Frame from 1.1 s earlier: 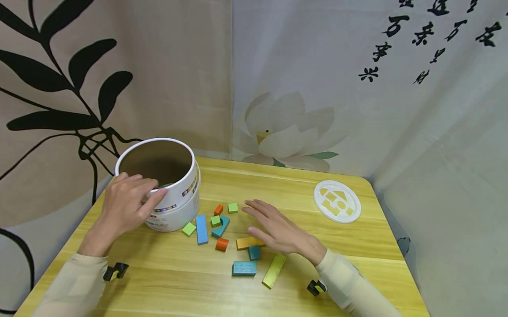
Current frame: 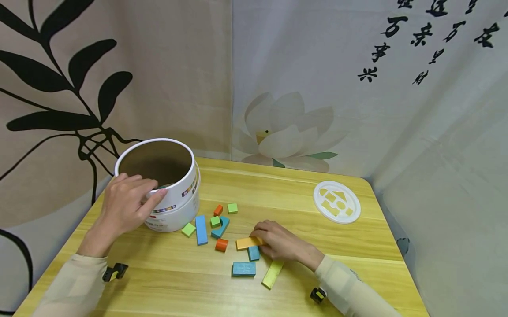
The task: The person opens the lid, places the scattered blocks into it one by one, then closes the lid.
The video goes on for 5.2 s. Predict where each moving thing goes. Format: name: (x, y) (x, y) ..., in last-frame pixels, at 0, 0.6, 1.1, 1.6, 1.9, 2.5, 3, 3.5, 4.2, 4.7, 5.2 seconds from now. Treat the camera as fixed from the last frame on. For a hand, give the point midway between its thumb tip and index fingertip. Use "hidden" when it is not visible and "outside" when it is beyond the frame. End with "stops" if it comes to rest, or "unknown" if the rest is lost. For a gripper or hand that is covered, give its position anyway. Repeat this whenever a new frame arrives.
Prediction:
long orange block: (251, 242) (255, 233) (244, 213) (226, 189) (216, 177) (188, 157) (166, 150) (158, 153) hidden hidden hidden
right hand: (252, 241) (256, 234) (246, 214) (228, 191) (217, 179) (192, 160) (170, 152) (161, 154) (155, 156) (159, 155) (190, 172)

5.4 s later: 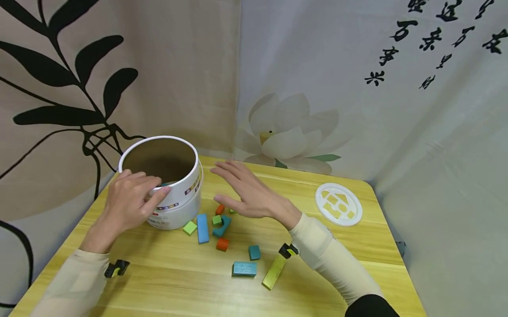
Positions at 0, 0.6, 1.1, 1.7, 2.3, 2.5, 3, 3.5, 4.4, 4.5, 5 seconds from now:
small teal cube: (255, 253) (255, 253) (255, 253) (256, 253) (257, 237) (253, 225) (236, 200) (211, 179) (171, 152) (169, 151) hidden
right hand: (210, 184) (240, 232) (248, 248) (249, 257) (249, 240) (245, 229) (227, 205) (203, 182) (161, 155) (159, 154) (156, 155)

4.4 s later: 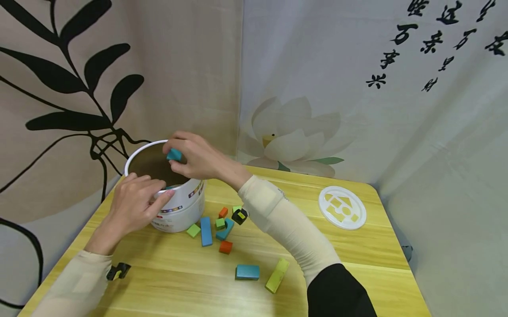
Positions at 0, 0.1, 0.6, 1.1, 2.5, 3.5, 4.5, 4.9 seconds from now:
long yellow-green block: (277, 276) (277, 276) (277, 276) (277, 276) (277, 276) (276, 279) (279, 269) (270, 253)
right hand: (165, 158) (164, 157) (160, 158) (170, 161) (251, 239) (273, 278) (274, 269) (266, 254)

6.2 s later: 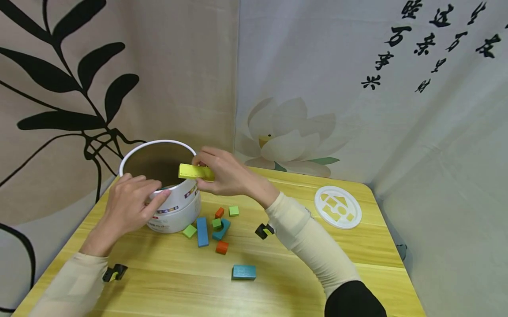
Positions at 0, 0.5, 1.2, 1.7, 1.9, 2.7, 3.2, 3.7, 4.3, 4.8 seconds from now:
long yellow-green block: (197, 172) (169, 161) hidden hidden hidden hidden hidden hidden hidden hidden
right hand: (193, 175) (166, 162) (149, 153) (161, 159) (173, 164) (227, 216) (233, 259) (234, 277) (236, 277) (239, 271)

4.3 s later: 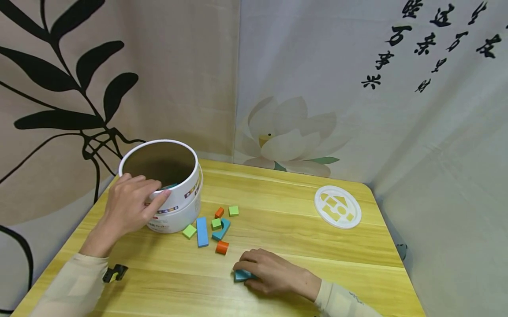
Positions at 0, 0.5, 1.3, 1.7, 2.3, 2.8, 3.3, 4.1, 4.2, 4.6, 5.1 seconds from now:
teal arch block: (245, 275) (248, 269) (243, 236) (232, 212) (207, 181) (186, 166) (171, 159) hidden hidden hidden hidden
right hand: (236, 277) (239, 271) (234, 236) (222, 213) (197, 182) (175, 166) (161, 158) (156, 161) (158, 163) (174, 173) (207, 189)

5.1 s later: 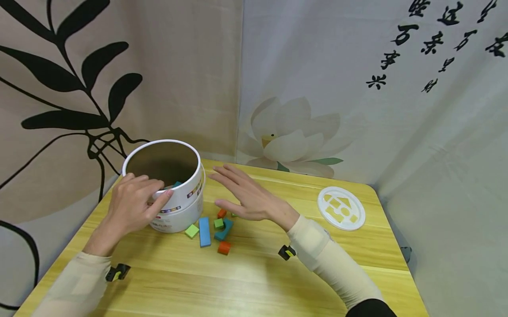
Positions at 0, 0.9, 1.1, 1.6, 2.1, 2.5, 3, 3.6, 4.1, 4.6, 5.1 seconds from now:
small lime green cube: (236, 211) (236, 211) (236, 212) (238, 215) (243, 217) (244, 211) (233, 191) (200, 166) (181, 157) (170, 155) hidden
right hand: (210, 189) (228, 213) (228, 215) (231, 218) (237, 219) (237, 213) (226, 194) (192, 168) (174, 160) (162, 156) (158, 157)

